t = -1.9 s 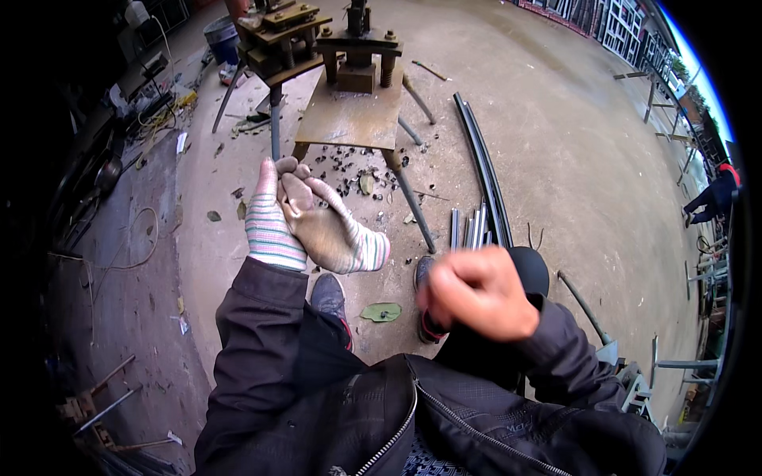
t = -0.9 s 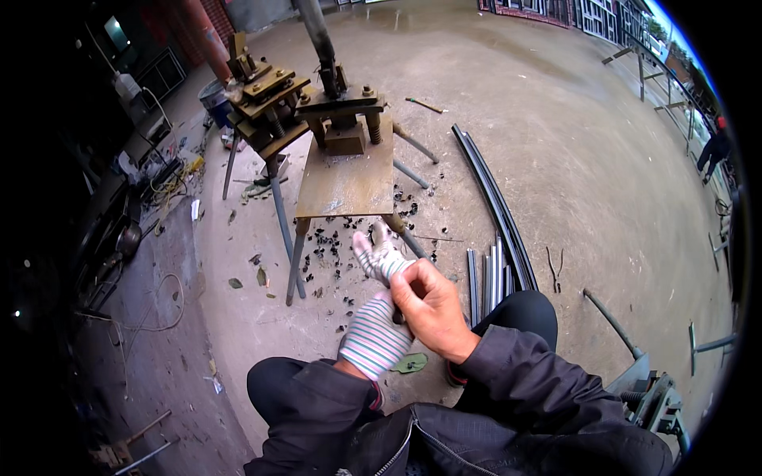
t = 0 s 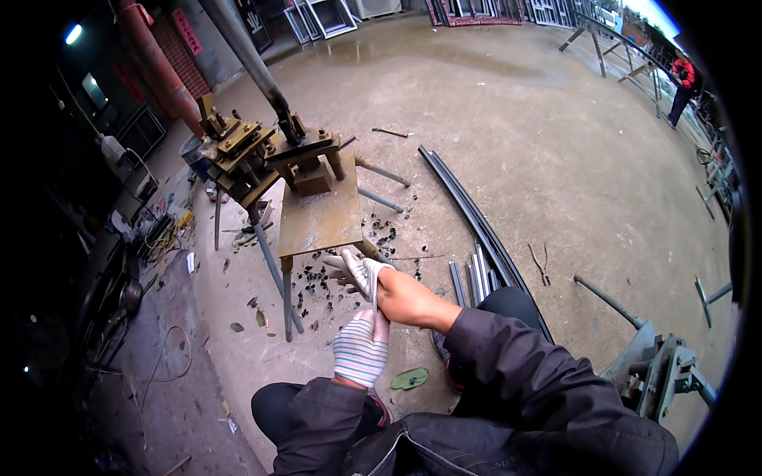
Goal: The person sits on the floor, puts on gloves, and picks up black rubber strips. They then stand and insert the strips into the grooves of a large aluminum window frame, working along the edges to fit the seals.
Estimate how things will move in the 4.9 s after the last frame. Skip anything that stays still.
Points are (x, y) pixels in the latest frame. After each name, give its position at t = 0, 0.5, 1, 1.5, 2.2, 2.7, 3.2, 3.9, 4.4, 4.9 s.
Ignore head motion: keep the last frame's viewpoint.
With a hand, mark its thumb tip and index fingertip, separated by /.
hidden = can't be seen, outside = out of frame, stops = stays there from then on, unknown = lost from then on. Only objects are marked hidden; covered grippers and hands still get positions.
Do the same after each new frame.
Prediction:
bundle of short black strips: (474, 281) (474, 281) (474, 281) (474, 281) (474, 281) (474, 281) (474, 281) (479, 316) (477, 315) (477, 308)
left hand: (379, 316)/(376, 321) (381, 330)/(381, 335) (389, 330)/(383, 342) (392, 332)/(384, 342) (404, 336)/(398, 338) (378, 332)/(373, 331) (345, 323)/(352, 328) (214, 323)/(224, 328) (228, 315)/(237, 322) (237, 313)/(246, 321)
right hand: (372, 288)/(358, 271) (349, 280)/(341, 267) (352, 256)/(346, 243) (341, 262)/(344, 247) (342, 287)/(349, 257) (369, 322)/(364, 307) (352, 281)/(358, 262) (487, 355)/(502, 353) (483, 346)/(496, 347) (485, 323)/(492, 319)

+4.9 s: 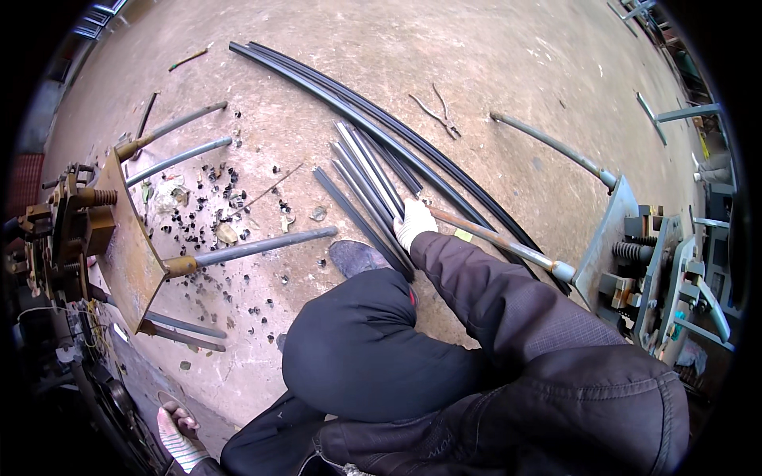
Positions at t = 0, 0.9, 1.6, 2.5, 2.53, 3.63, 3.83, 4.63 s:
bundle of short black strips: (381, 200) (380, 199) (376, 196) (364, 196) (363, 195) (364, 196) (364, 198) (374, 194)
left hand: (159, 409)/(171, 402) (165, 409)/(179, 406) (170, 406)/(184, 404) (175, 402)/(189, 401) (176, 402)/(189, 401) (180, 398)/(194, 399) stops
right hand: (398, 218)/(406, 208) (406, 184)/(412, 171) (381, 224)/(414, 187) (365, 227)/(393, 188) (365, 227)/(393, 189) (370, 224)/(385, 194) (372, 224)/(384, 200) (379, 214)/(400, 182)

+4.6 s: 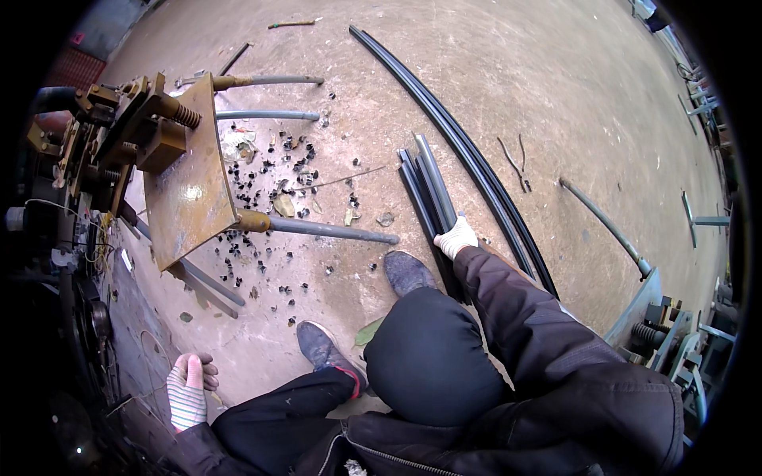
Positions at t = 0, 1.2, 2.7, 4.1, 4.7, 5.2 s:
bundle of short black strips: (438, 218) (437, 222) (122, 347) (156, 384) (168, 304) (180, 339)
bunch of long black strips: (473, 159) (473, 159) (473, 159) (498, 196) (493, 203) (503, 166)
left hand: (193, 356)/(206, 361) (197, 355)/(210, 360) (112, 377)/(120, 302) (112, 401)/(111, 372) (118, 291)/(127, 277) (145, 310)/(162, 306)
right hand: (439, 238)/(465, 215) (433, 246)/(450, 236) (165, 343)/(126, 304) (501, 195)/(514, 190) (502, 224)/(507, 214) (509, 182)/(515, 171)

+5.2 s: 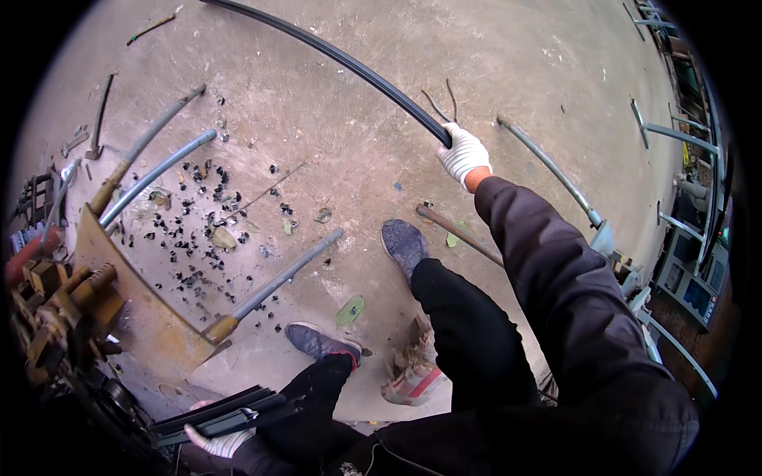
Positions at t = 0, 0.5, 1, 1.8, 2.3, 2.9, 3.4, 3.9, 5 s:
bundle of short black strips: (221, 416) (262, 450) (325, 429) hidden hidden hidden hidden hidden hidden
bunch of long black strips: (441, 133) (512, 62) hidden hidden hidden hidden (716, 140) (721, 157) hidden
left hand: (186, 416)/(192, 401) (212, 453)/(230, 437) (189, 415)/(213, 389) unknown
right hand: (450, 150)/(454, 134) (526, 72)/(530, 60) unknown

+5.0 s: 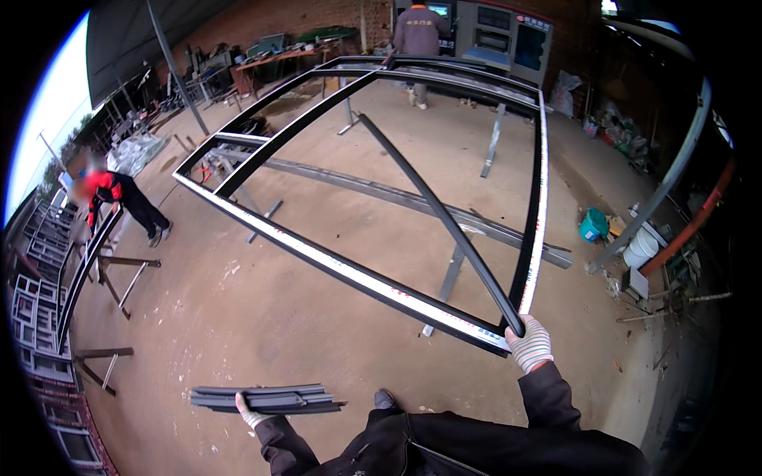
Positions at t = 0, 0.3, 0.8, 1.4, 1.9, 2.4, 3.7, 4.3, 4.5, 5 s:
bundle of short black strips: (264, 400) (237, 380) (219, 375) (205, 343) (200, 335) (199, 347) (191, 367) (179, 356) (171, 341) (155, 293)
bunch of long black strips: (486, 276) (453, 253) (403, 232) (392, 230) (385, 219) (347, 197) (309, 178) stops
cigarette: hidden hidden hidden hidden hidden hidden (257, 226) (214, 214) (185, 202) hidden
left hand: (233, 393)/(250, 389) (209, 373)/(223, 368) (192, 371)/(205, 368) (181, 337)/(193, 335) (178, 328)/(190, 327) (178, 342)/(189, 339) (168, 364)/(177, 360) (158, 353)/(166, 351) (150, 337)/(158, 337) (139, 289)/(145, 289)
right hand: (509, 330)/(517, 320) (474, 306)/(483, 296) (414, 251)/(420, 240) (400, 239)/(406, 227) (404, 236)/(409, 223) (338, 201)/(338, 192) (257, 222)/(256, 223) (217, 214)/(212, 215) (190, 201)/(185, 205) (146, 190)/(130, 193)

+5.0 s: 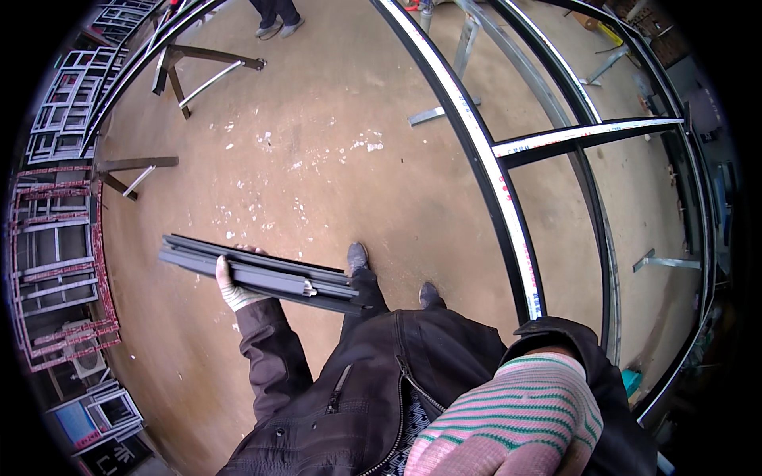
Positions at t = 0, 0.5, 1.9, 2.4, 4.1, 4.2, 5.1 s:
bundle of short black strips: (257, 274) (246, 140) outside outside (370, 13) stops
single short black strip: hidden hidden hidden outside (546, 147) stops
left hand: (221, 258)/(233, 247) (231, 117)/(250, 115) outside outside outside stops
right hand: outside (288, 131)/(283, 85) (380, 4)/(392, 4) (418, 6)/(423, 13) (521, 146)/(516, 173) (520, 145)/(516, 172) (532, 151)/(545, 175)

